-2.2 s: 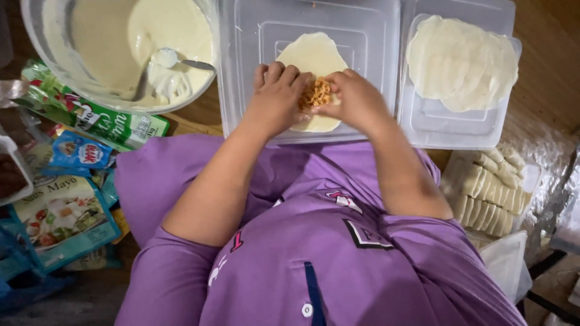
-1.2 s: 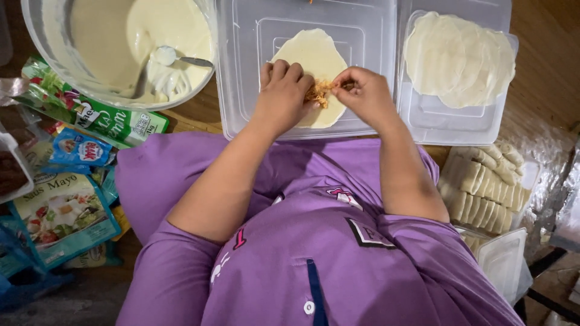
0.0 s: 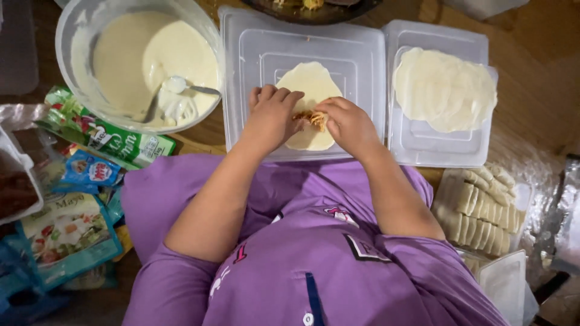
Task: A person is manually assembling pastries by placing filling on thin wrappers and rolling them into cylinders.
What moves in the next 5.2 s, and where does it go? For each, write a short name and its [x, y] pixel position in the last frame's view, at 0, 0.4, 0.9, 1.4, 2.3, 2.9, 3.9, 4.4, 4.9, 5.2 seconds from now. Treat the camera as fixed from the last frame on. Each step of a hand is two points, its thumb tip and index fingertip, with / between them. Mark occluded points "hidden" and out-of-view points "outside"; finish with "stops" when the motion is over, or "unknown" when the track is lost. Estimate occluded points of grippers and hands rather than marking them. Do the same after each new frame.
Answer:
metal spoon: [192, 88] [192, 88] [174, 88] [151, 111] [348, 125] [182, 114] [339, 136] [329, 138] [326, 134] [339, 127]
left hand: [301, 126]/[301, 97] [285, 109]/[278, 86] [216, 105]/[201, 78] [227, 106]/[218, 84] [253, 91]/[238, 73] [208, 97]/[184, 84] [235, 101]/[216, 89] [235, 95]/[217, 78] [235, 95]/[220, 85] [244, 91]/[229, 74]
right hand: [327, 119]/[317, 111] [256, 83]/[246, 70] [178, 93]/[189, 98] [154, 113]/[153, 112] [361, 141]/[363, 151] [178, 104]/[179, 112] [347, 145]/[341, 137] [337, 146]/[332, 139] [334, 144]/[330, 140] [348, 140]/[344, 132]

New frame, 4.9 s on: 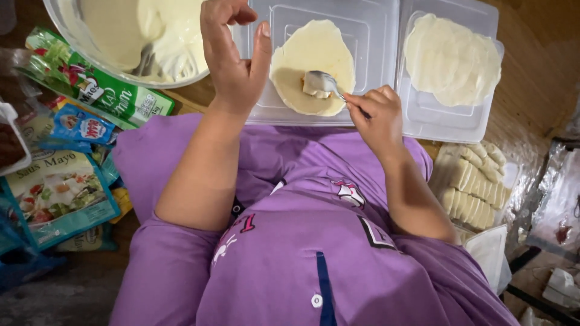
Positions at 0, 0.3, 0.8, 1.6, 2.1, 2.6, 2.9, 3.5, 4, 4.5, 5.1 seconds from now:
thin round pastry wrapper: [312, 68] [312, 68] [312, 68] [313, 69] [325, 57] [322, 55] [322, 55] [327, 60] [329, 56] [324, 63] [324, 61]
metal spoon: [338, 92] [353, 85] [229, 2] [191, 41] stops
left hand: [260, 24]/[245, 9] [267, 24]/outside [287, 94]/[288, 94] [293, 103]/[295, 99] [303, 72]/[301, 65] [305, 74]/[300, 72] [294, 79]/[289, 73] [313, 85]/[315, 81] [320, 80]/[320, 59] [316, 102]/[317, 76] [312, 91]/[314, 72]
right hand: [348, 102]/[345, 97] [363, 97]/[360, 89] [252, 13]/[238, 5] [330, 104]/[333, 95] [343, 73]/[343, 71] [310, 93]/[312, 71] [308, 92]/[306, 78] [350, 99]/[352, 79] [340, 87]/[338, 84] [326, 98]/[330, 76] [329, 95]/[331, 76]

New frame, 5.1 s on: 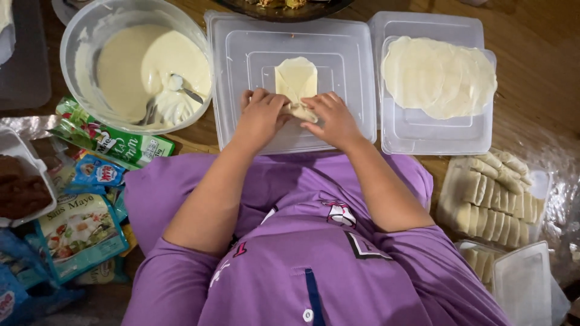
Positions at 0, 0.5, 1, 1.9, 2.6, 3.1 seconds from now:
thin round pastry wrapper: [296, 92] [299, 81] [302, 75] [303, 62] [349, 124] [464, 205]
left hand: [287, 120]/[287, 103] [287, 104]/[285, 91] [284, 89]/[288, 71] [290, 76]/[293, 45] [296, 102]/[350, 98] [421, 167]/[454, 187]
right hand: [304, 122]/[302, 105] [312, 102]/[308, 91] [307, 90]/[300, 75] [311, 80]/[307, 48] [334, 177]/[361, 108] [465, 216]/[457, 189]

